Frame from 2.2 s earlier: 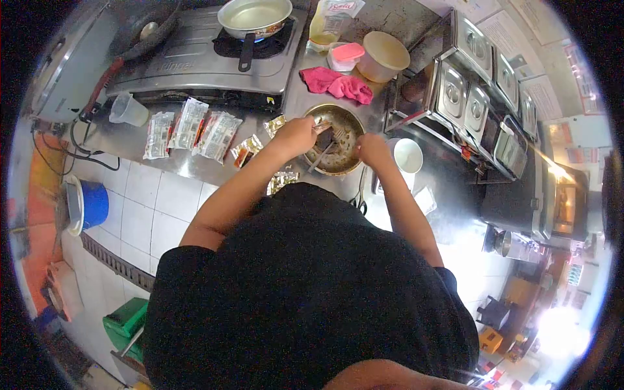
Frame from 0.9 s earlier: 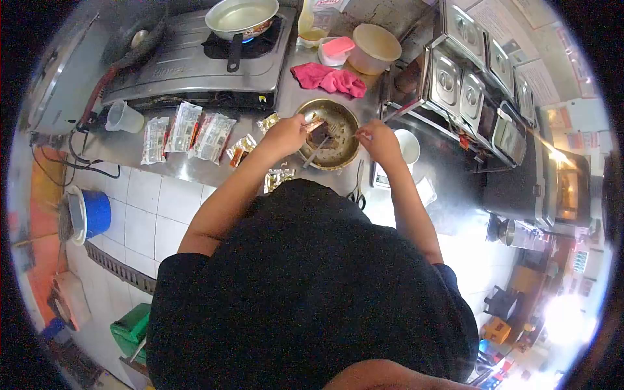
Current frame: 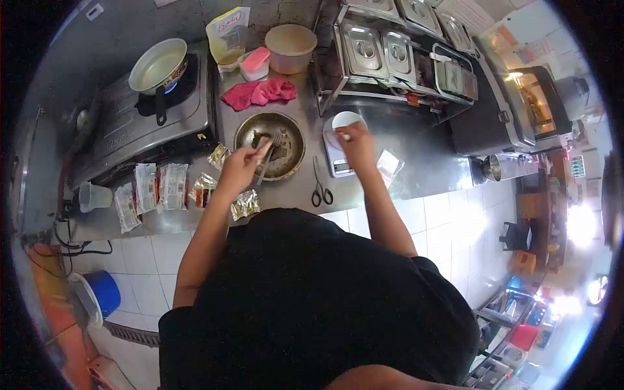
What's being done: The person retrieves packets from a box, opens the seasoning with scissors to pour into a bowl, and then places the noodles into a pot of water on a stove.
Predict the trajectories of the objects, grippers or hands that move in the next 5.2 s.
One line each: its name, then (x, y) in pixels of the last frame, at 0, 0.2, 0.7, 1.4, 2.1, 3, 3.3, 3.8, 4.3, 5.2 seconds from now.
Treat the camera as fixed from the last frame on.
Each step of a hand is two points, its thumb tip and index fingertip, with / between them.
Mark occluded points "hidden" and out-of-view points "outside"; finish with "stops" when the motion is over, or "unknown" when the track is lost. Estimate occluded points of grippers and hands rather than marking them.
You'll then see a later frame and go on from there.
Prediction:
clear oil and sauce sachet: (263, 146) (318, 123) (358, 115) (346, 133) stops
clear sachet of dark and red sauce: (203, 196) (203, 196) (203, 196) (203, 196) (203, 196) (219, 202) (221, 190) (235, 178) (243, 175) (261, 170)
black-handled scissors: (320, 187) (320, 187) (320, 187) (320, 187) (320, 187) (321, 193) (328, 195) (310, 193) (295, 184) (302, 170)
left hand: (258, 154)/(255, 151) (312, 132)/(310, 127) (352, 117)/(350, 112) (238, 150)/(237, 142) (245, 209)/(237, 189) (214, 196)/(205, 188) (206, 187)/(211, 185) (228, 174)/(232, 168) (243, 174)/(247, 168) (263, 172)/(268, 165)
right hand: (338, 136)/(337, 131) (362, 138)/(364, 130) (303, 178)/(301, 177) (320, 170)/(317, 165) (320, 169)/(320, 167) (321, 203)/(328, 194) (334, 207)/(333, 190) (311, 215)/(304, 191) (301, 207)/(294, 185) (314, 194)/(305, 166)

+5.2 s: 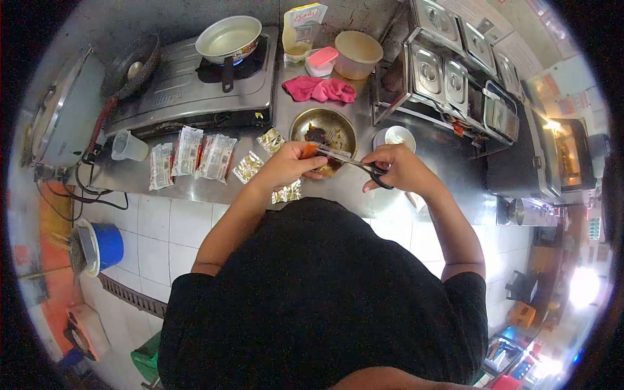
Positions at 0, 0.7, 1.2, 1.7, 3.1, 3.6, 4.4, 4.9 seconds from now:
clear sachet of dark and red sauce: (322, 158) (337, 151) (350, 149) (395, 146) (320, 142) (316, 138) (320, 141) (323, 140)
black-handled scissors: (363, 167) (373, 151) (373, 146) (416, 149) (369, 198) stops
left hand: (324, 160)/(328, 156) (330, 145)/(334, 138) (341, 142)/(345, 136) (393, 136)/(397, 133) (324, 147)/(328, 144) (321, 144)/(328, 142) (323, 143)/(333, 143) (327, 146)/(333, 149)
right hand: (368, 192)/(365, 164) (382, 177)/(379, 147) (386, 174)/(382, 143) (413, 170)/(419, 150) (338, 145)/(343, 145) (335, 143)/(335, 139) (338, 136)/(339, 127) (326, 140)/(325, 147)

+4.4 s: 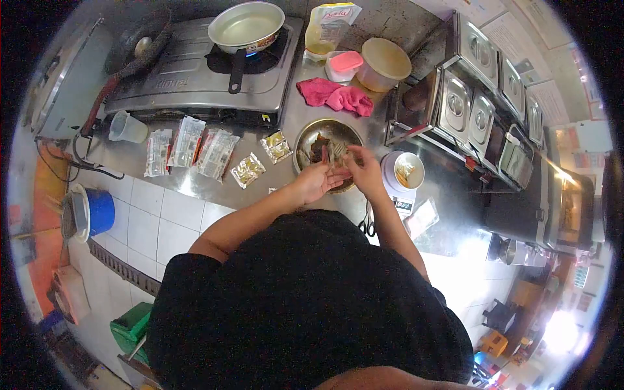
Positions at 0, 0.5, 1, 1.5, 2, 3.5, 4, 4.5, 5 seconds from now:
clear sachet of dark and red sauce: (327, 158) (330, 159) (331, 157) (331, 160) (337, 155) (402, 167) stops
silver foil seasoning packet: (248, 170) (248, 170) (248, 170) (248, 170) (248, 170) (228, 163) (207, 154) (203, 154) (265, 204)
silver foil seasoning packet: (273, 191) (273, 191) (273, 191) (273, 191) (273, 191) (270, 200) (200, 150) (193, 156) hidden
left hand: (330, 161)/(340, 162) (333, 165)/(339, 170) (329, 168)/(331, 177) (329, 174)/(328, 172) (326, 184)/(329, 193) (225, 155)/(232, 155) (190, 141)/(213, 140) (196, 144)/(208, 141) (265, 155)/(269, 154)
right hand: (347, 157)/(350, 147) (334, 161)/(331, 168) (328, 160)/(323, 171) (331, 152)/(326, 157) (337, 162)/(330, 167) (277, 200)/(278, 187) (208, 152)/(219, 147) (213, 142)/(220, 143) (262, 187)/(262, 193)

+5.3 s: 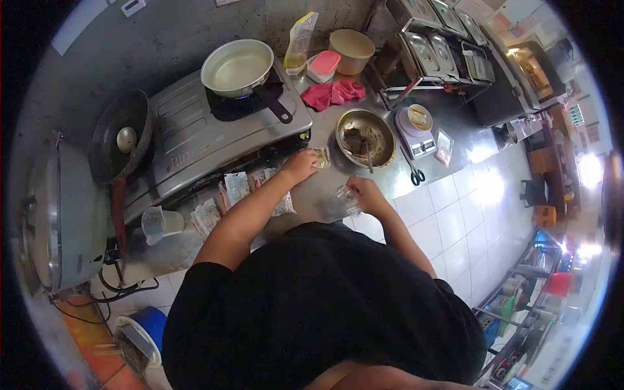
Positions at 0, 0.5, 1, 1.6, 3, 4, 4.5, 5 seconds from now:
black-handled scissors: (413, 170) (413, 170) (413, 170) (413, 170) (413, 170) (413, 170) (412, 170) (439, 168)
silver foil seasoning packet: (344, 201) (333, 192) (315, 173) (321, 174) (324, 178) (359, 172) (401, 150) (408, 143)
left hand: (315, 171)/(316, 164) (314, 171)/(305, 163) (319, 175)/(301, 145) (315, 184)/(300, 147) (291, 167)/(298, 155) (349, 163)/(362, 161) (398, 146)/(399, 146) (407, 139)/(405, 138)
right hand: (345, 188)/(348, 188) (334, 178)/(340, 182) (327, 158)/(324, 166) (328, 157)/(329, 154) (330, 158)/(331, 165) (361, 154)/(365, 153) (417, 179)/(421, 174) (448, 180)/(437, 174)

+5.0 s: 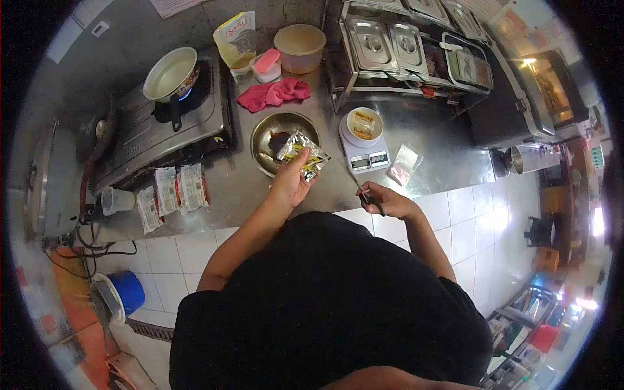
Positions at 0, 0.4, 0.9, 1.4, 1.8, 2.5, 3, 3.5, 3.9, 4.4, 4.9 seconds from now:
black-handled scissors: (362, 190) (349, 187) (354, 180) (358, 171) (369, 157) (382, 136) (382, 147) (341, 179) stops
silver foil seasoning packet: (303, 155) (308, 155) (314, 155) (331, 150) (348, 138) (364, 130) (317, 135) (262, 145) (258, 135) (269, 148) (269, 143)
left hand: (305, 150)/(307, 148) (310, 151)/(312, 148) (321, 159)/(321, 151) (337, 156)/(339, 148) (340, 127)/(347, 126) (361, 121)/(365, 124) (315, 127)/(323, 127) (254, 136)/(261, 134) (255, 124)/(256, 121) (262, 135)/(273, 138) (264, 144)/(258, 124)
right hand: (364, 208)/(357, 197) (348, 202)/(346, 188) (351, 199)/(353, 185) (351, 189)/(357, 175) (360, 173)/(370, 162) (373, 135)/(376, 144) (381, 166)/(391, 150) (352, 185)/(352, 184) (299, 157)/(300, 148) (279, 151)/(276, 143) (281, 137)/(275, 132)

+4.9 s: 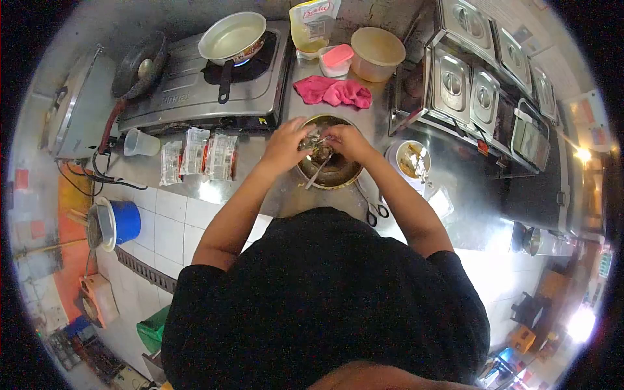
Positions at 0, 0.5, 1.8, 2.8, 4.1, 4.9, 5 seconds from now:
left hand: (309, 146)/(310, 123) (312, 145)/(310, 137) (308, 143)/(309, 133) (316, 148)/(314, 143) stops

